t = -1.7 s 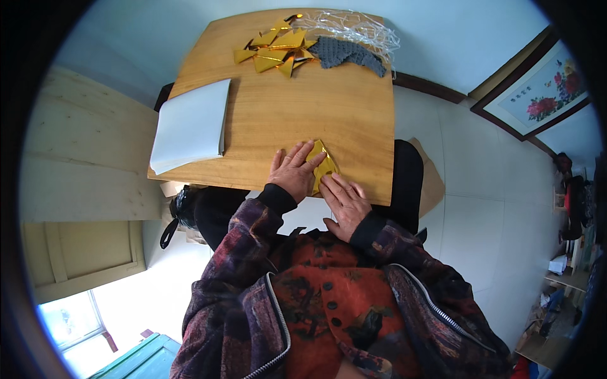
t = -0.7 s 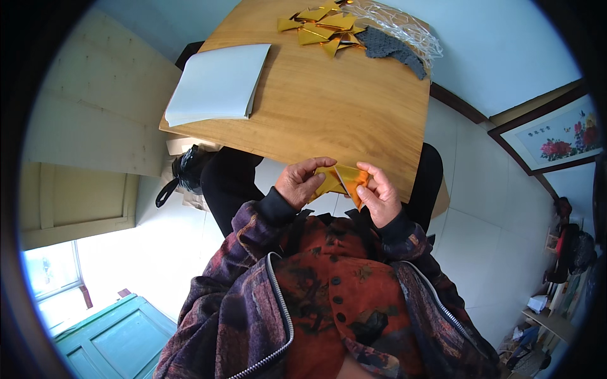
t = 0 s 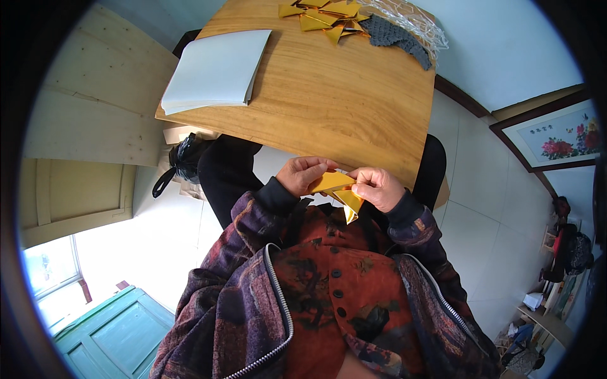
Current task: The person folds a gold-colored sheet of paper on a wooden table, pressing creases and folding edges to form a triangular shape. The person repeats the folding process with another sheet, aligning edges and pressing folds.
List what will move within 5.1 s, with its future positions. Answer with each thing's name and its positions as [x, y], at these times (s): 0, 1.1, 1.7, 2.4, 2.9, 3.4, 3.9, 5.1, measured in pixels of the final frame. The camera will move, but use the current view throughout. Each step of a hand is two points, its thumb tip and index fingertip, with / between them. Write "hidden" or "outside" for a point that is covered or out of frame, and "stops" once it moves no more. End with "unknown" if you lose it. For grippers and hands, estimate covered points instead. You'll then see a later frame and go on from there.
folded gold paper triangle: [339, 187] [339, 132] [342, 140] [348, 138] [350, 134] [342, 136] [333, 125] [302, 10]
left hand: [324, 165]/[337, 167] [324, 129]/[328, 113] [340, 163]/[341, 124] [329, 175]/[345, 126] stops
right hand: [353, 188]/[360, 196] [359, 128]/[364, 120] [336, 176]/[352, 129] [346, 187]/[354, 138] [353, 182]/[371, 139] [333, 175]/[350, 123] [337, 168]/[348, 118] [383, 155]/[385, 142]

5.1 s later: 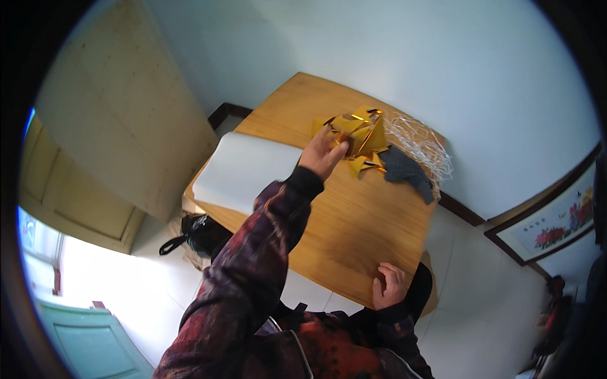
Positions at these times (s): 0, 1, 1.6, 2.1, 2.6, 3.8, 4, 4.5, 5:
gold foil sheet with white back: [245, 171] [250, 171] [310, 224] [355, 246] [364, 258] [362, 256] [361, 256] [361, 257] [365, 258]
left hand: [344, 158]/[340, 145] [264, 215]/[261, 205] [339, 267]/[340, 265] [328, 300]/[345, 274] [306, 270]/[314, 266] [311, 241]/[304, 243] [308, 241]/[302, 243] [309, 242]/[306, 239] [311, 247]/[308, 234]
right hand: [377, 280]/[380, 270] [383, 276]/[384, 268] [374, 279]/[378, 262] [383, 289]/[385, 288] [402, 291]/[404, 292] [403, 276]/[406, 270] [403, 274]/[408, 268] [404, 276]/[407, 268] [409, 275]/[410, 267]

